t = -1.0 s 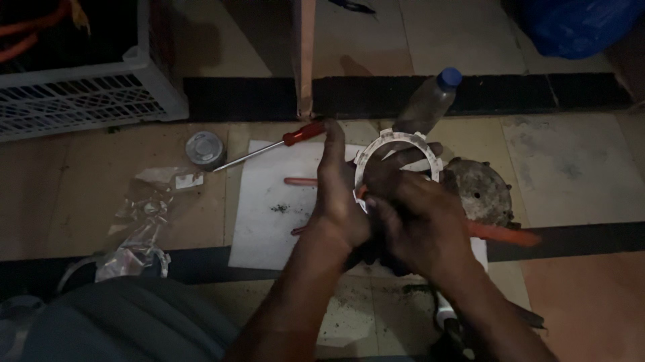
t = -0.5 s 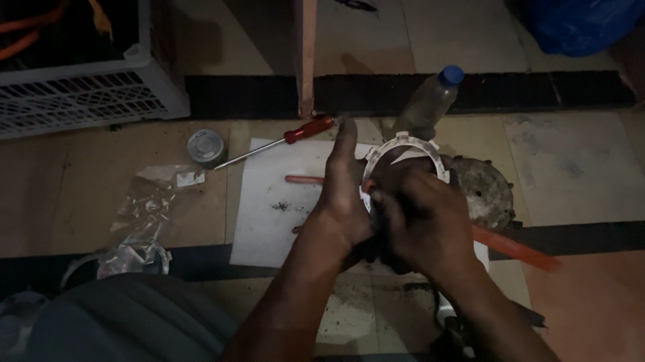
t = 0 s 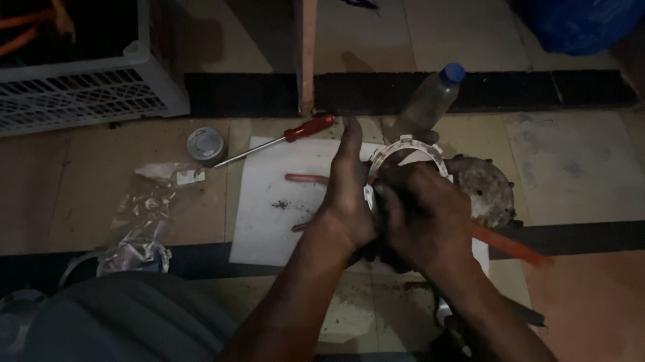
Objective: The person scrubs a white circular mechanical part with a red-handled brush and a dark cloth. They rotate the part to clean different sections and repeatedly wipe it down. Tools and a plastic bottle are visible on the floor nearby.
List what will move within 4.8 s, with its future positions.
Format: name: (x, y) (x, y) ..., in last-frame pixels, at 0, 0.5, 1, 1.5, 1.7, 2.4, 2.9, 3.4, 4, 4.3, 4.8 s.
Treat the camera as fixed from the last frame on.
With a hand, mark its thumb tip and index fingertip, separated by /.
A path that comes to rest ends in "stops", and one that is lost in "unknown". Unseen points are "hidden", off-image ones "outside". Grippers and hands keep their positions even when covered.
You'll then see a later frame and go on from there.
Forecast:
left hand: (341, 118)/(395, 149) (341, 120)/(414, 146) (340, 117)/(402, 145) (343, 121)/(407, 145) (341, 118)/(403, 144) (344, 119)/(404, 141) (341, 118)/(406, 144) (346, 122)/(418, 152) (353, 127)/(414, 153) (354, 126)/(426, 148) (376, 133)/(426, 146)
right hand: (381, 191)/(381, 178) (378, 203)/(378, 189) (376, 194)/(380, 181) (380, 196)/(381, 181) (380, 201)/(379, 187) (380, 193)/(381, 180) (377, 198)/(378, 187) (388, 191)/(387, 177) (396, 177)/(400, 166) (395, 171)/(403, 161) (398, 172)/(406, 163)

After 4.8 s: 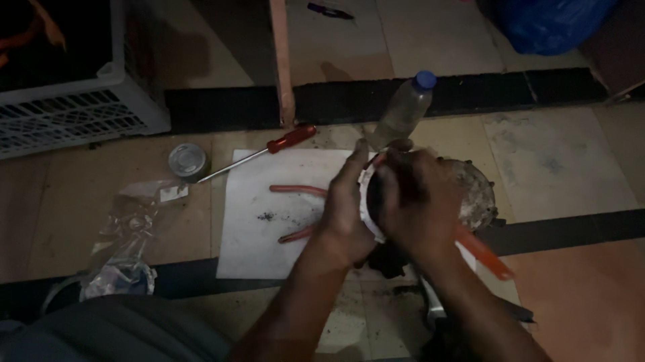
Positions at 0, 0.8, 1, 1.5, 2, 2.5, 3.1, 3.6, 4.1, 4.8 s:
long flat red-orange scrubbing tool: (463, 234) (466, 223) (473, 223) (467, 224) (467, 226) (469, 223) (457, 236) (459, 233) (450, 233) (459, 232)
left hand: (355, 141)/(405, 151) (357, 147)/(393, 157) (363, 149)/(400, 150) (360, 153)/(397, 159) (359, 148)/(397, 153) (357, 156)/(396, 157) (356, 153)/(399, 153) (362, 157)/(395, 162) (359, 159)/(404, 164) (360, 155)/(400, 157)

